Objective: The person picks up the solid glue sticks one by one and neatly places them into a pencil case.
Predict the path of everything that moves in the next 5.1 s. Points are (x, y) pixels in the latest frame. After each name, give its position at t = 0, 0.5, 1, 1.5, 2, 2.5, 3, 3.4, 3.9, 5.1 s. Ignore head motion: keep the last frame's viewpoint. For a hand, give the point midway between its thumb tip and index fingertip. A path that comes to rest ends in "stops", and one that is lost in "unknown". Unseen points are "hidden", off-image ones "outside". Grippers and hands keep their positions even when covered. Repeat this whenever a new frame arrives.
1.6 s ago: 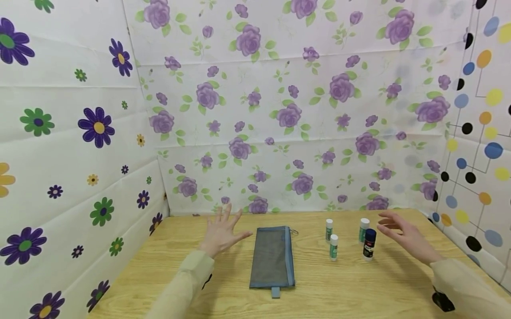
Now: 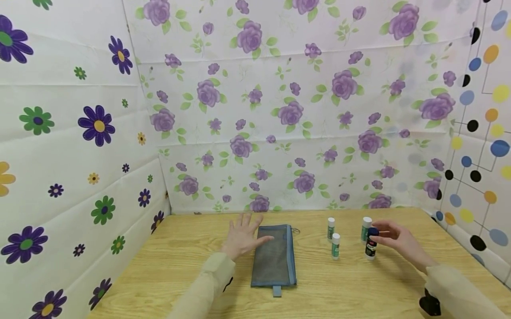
dark blue glue stick: (371, 243) (371, 243) (372, 243) (371, 243) (371, 243) (372, 243) (374, 239) (373, 231) (368, 225) (352, 220)
left hand: (263, 225) (271, 228) (280, 232) (285, 235) (288, 239) (288, 241) (285, 240) (283, 238) (281, 239) (276, 241)
right hand: (366, 228) (365, 231) (365, 232) (364, 233) (364, 234) (364, 234) (367, 230) (366, 223) (362, 218) (346, 213)

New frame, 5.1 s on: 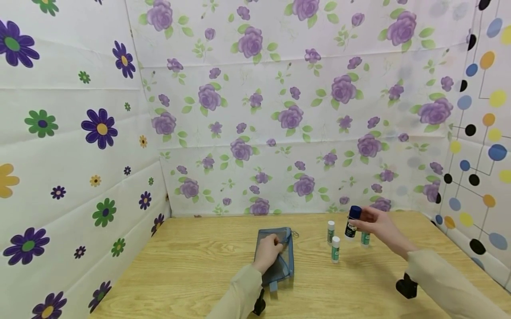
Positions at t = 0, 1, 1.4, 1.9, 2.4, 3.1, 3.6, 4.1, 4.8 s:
dark blue glue stick: (352, 222) (328, 222) (322, 222) (312, 224) (301, 228) (295, 232) (293, 236) (292, 240) (291, 246)
right hand: (346, 216) (322, 216) (316, 216) (305, 217) (296, 221) (290, 225) (288, 227) (286, 229) (288, 234)

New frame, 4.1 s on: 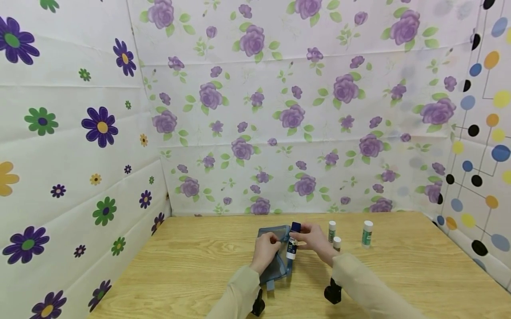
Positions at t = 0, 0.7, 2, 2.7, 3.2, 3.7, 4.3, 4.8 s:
dark blue glue stick: (293, 240) (292, 246) (290, 253) (285, 255) (284, 252) stops
right hand: (287, 229) (289, 234) (285, 244) (284, 245) (287, 239) (286, 232) (289, 225) (301, 217)

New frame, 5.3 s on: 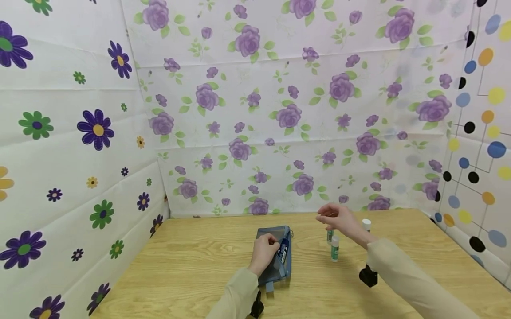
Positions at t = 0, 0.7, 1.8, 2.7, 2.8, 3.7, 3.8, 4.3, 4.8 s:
right hand: (313, 214) (326, 225) (333, 234) (330, 237) (330, 238) (329, 235) (328, 234) (325, 232) (324, 229)

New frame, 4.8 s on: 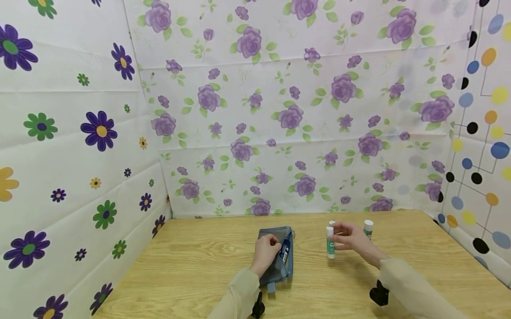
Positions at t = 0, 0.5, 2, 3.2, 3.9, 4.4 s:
green glue stick with white cap: (331, 243) (325, 239) (312, 240) (299, 245) (292, 250) (291, 252)
right hand: (326, 230) (321, 227) (307, 227) (295, 234) (288, 238) (288, 240)

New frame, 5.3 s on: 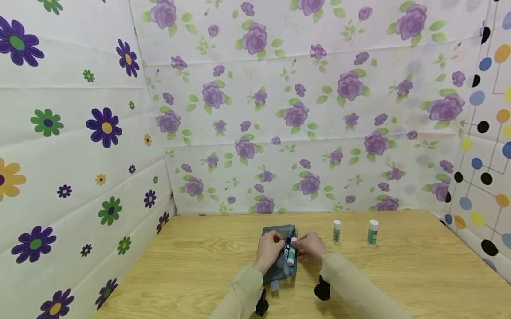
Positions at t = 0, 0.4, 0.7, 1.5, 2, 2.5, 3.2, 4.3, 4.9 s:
right hand: (290, 241) (291, 243) (289, 243) (296, 236) (302, 230) (310, 221) (325, 212) (334, 213) (332, 216)

